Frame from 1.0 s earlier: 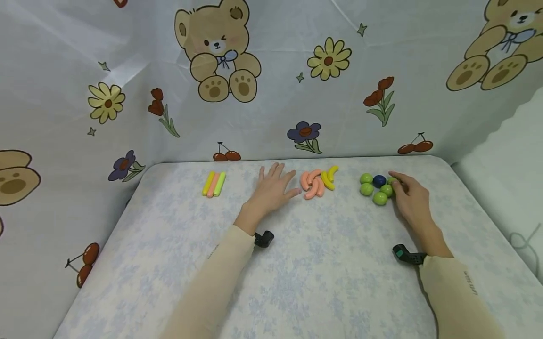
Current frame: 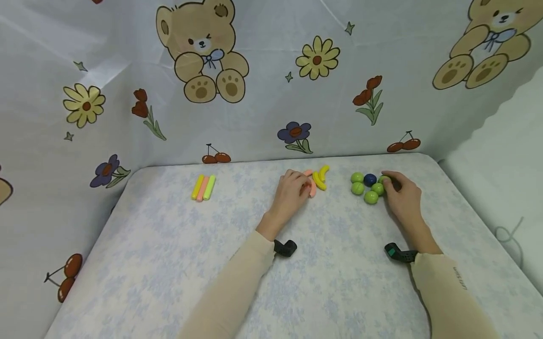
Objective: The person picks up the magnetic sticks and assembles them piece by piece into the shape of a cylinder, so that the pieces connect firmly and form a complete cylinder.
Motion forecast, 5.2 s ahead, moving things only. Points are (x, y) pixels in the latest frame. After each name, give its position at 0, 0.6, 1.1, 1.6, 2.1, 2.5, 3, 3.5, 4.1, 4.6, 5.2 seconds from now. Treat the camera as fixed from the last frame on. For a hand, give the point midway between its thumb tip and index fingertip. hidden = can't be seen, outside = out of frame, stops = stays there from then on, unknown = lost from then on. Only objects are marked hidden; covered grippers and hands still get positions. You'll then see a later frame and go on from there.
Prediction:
pink curved magnetic stick: hidden (294, 180) (282, 181) (273, 177) (271, 186) (281, 191) (299, 196) (302, 199) (303, 194) (294, 189) (264, 190)
green magnetic ball: (383, 180) (390, 176) (379, 170) (330, 187) (314, 202) (308, 208) (309, 203) (313, 201) (310, 205) (300, 204) (265, 201)
left hand: (315, 185) (304, 180) (289, 179) (274, 172) (271, 182) (284, 183) (303, 186) (307, 188) (307, 190) (301, 186) (273, 188)
right hand: (391, 174) (397, 170) (382, 164) (331, 184) (314, 200) (309, 205) (311, 200) (314, 196) (312, 201) (329, 187) (359, 187)

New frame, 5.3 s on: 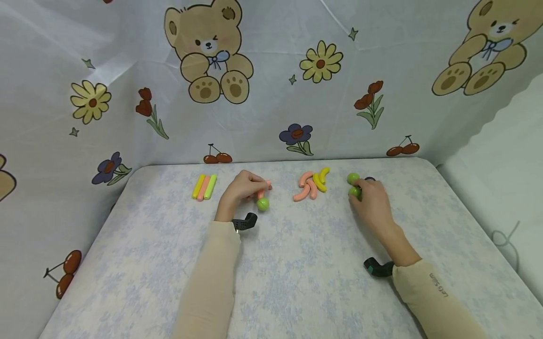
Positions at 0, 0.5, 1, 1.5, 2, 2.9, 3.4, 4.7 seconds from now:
pink curved magnetic stick: (262, 191) (266, 192) (273, 207) (286, 213) (286, 213) (283, 212) (268, 212) (257, 203)
green magnetic ball: (263, 203) (267, 205) (267, 222) (278, 225) (278, 225) (274, 222) (258, 224) (250, 216)
green magnetic ball: (354, 192) (343, 189) (319, 201) (308, 209) (307, 212) (304, 214) (288, 214) (276, 199)
left hand: (272, 189) (277, 186) (287, 206) (301, 212) (303, 211) (300, 213) (285, 213) (273, 198)
right hand: (357, 190) (346, 189) (322, 200) (310, 207) (314, 202) (313, 189) (313, 181) (297, 196)

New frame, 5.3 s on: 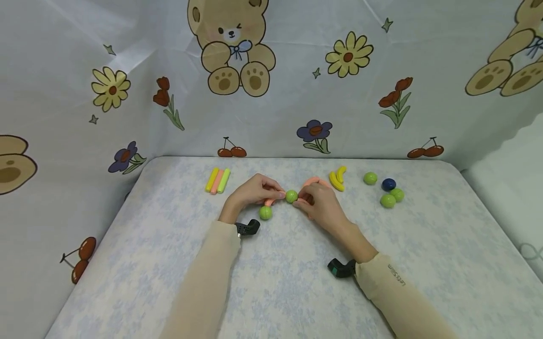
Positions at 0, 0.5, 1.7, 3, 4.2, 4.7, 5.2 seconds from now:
pink curved magnetic stick: (271, 200) (272, 200) (271, 200) (257, 192) stops
pink curved magnetic stick: (300, 201) (306, 208) (305, 205) (289, 191) (288, 188) (280, 180) (280, 180)
green magnetic ball: (266, 213) (266, 213) (266, 213) (255, 205) (263, 208) (268, 206) (268, 206)
green magnetic ball: (291, 197) (291, 196) (291, 195) (274, 184) (273, 182) (265, 181) (264, 181)
green magnetic ball: (370, 178) (370, 178) (365, 178) (306, 197) (293, 203) (293, 190) (292, 190)
left hand: (288, 195) (288, 195) (287, 195) (270, 187) (269, 187) (268, 181) (268, 182)
right hand: (300, 202) (300, 198) (367, 176) (306, 200) (321, 186) (327, 186) (327, 192)

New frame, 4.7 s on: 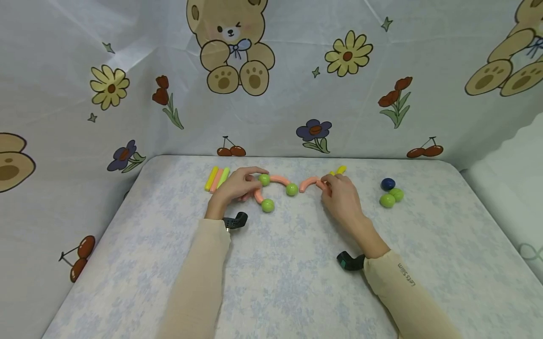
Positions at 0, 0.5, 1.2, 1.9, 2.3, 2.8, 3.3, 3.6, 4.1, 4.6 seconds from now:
pink curved magnetic stick: (258, 195) (258, 195) (258, 198) (263, 204) (267, 208) (268, 208) (274, 209) stops
pink curved magnetic stick: (322, 186) (322, 189) (300, 199) (298, 203) (297, 205) (296, 204) (301, 204) (303, 206) stops
pink curved magnetic stick: (307, 183) (307, 183) (307, 183) (307, 183) (307, 183) (307, 183) (307, 183) (307, 183) (315, 176) (367, 157)
green magnetic ball: (267, 205) (267, 205) (270, 207) (279, 213) (284, 215) (285, 213) (292, 213) (293, 215) stops
green magnetic ball: (264, 180) (263, 180) (260, 182) (262, 189) (265, 193) (265, 193) (269, 194) stops
left hand: (268, 180) (267, 181) (266, 184) (268, 189) (268, 191) (269, 191) (274, 192) stops
right hand: (327, 186) (326, 191) (304, 201) (301, 200) (301, 198) (302, 193) stops

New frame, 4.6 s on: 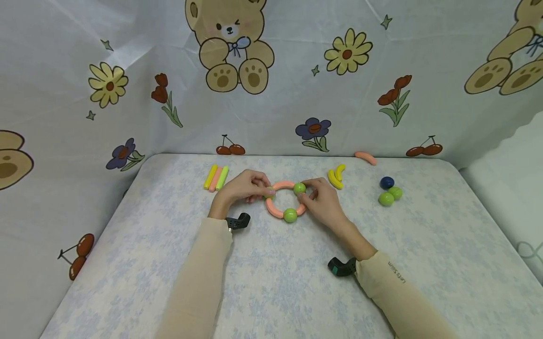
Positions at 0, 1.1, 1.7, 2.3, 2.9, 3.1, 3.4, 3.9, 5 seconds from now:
pink curved magnetic stick: (273, 210) (275, 204) (277, 203) (277, 203) (277, 204) (277, 204) (278, 205) (268, 197) (283, 188)
pink curved magnetic stick: (283, 185) (288, 182) (290, 180) (291, 180) (291, 180) (291, 180) (291, 181) (292, 186) (308, 192)
pink curved magnetic stick: (302, 207) (303, 205) (305, 204) (305, 204) (305, 205) (305, 205) (306, 205) (290, 215) (290, 213)
green magnetic ball: (290, 216) (291, 212) (293, 210) (293, 211) (294, 210) (293, 211) (295, 211) (272, 211) (275, 201)
green magnetic ball: (270, 195) (273, 188) (275, 187) (275, 187) (276, 188) (276, 188) (277, 189) (280, 185) (297, 184)
green magnetic ball: (300, 189) (303, 187) (305, 186) (305, 186) (306, 186) (305, 186) (306, 186) (301, 201) (308, 210)
yellow straight magnetic stick: (210, 177) (210, 177) (209, 173) (250, 160) (275, 172) (277, 174) (278, 174) (280, 172) (300, 169)
left hand: (275, 193) (210, 166) (209, 174) (252, 158) (278, 172) (280, 179) (281, 187) (285, 184) (243, 158)

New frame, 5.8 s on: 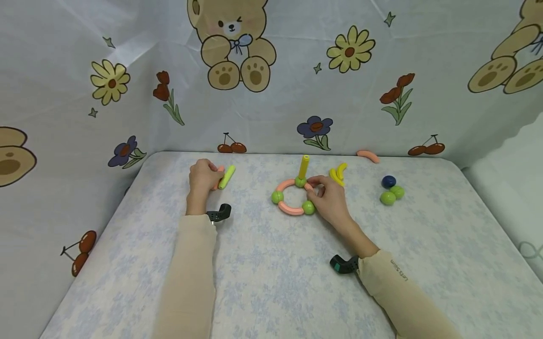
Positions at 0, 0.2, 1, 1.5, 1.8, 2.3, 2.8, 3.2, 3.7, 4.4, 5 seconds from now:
pink curved magnetic stick: (285, 185) (286, 185) (289, 182) (290, 182) (290, 182) (291, 182) (296, 179) stops
pink curved magnetic stick: (310, 190) (310, 190) (312, 190) (312, 190) (312, 191) (313, 191) (306, 204) (303, 205) stops
pink curved magnetic stick: (290, 210) (291, 210) (290, 209) (289, 209) (289, 209) (289, 209) (278, 198) (275, 197) stops
green magnetic ball: (277, 197) (278, 197) (279, 194) (278, 194) (279, 194) (280, 194) (282, 183) (280, 182) stops
green magnetic ball: (300, 182) (300, 182) (304, 181) (305, 182) (305, 182) (305, 182) (310, 187) stops
green magnetic ball: (308, 207) (309, 207) (307, 207) (307, 208) (307, 209) (307, 209) (292, 207) (287, 207) stops
yellow straight magnetic stick: (304, 167) (303, 167) (308, 166) (308, 167) (309, 167) (310, 167) (314, 172) stops
pink straight magnetic stick: (219, 175) (218, 159) (272, 171) (278, 178) (279, 177) (279, 178) (281, 166) stops
left hand: (221, 171) (222, 162) (274, 166) (284, 185) (284, 191) (284, 191) (284, 178) (285, 177) (282, 175) (222, 171) (235, 173)

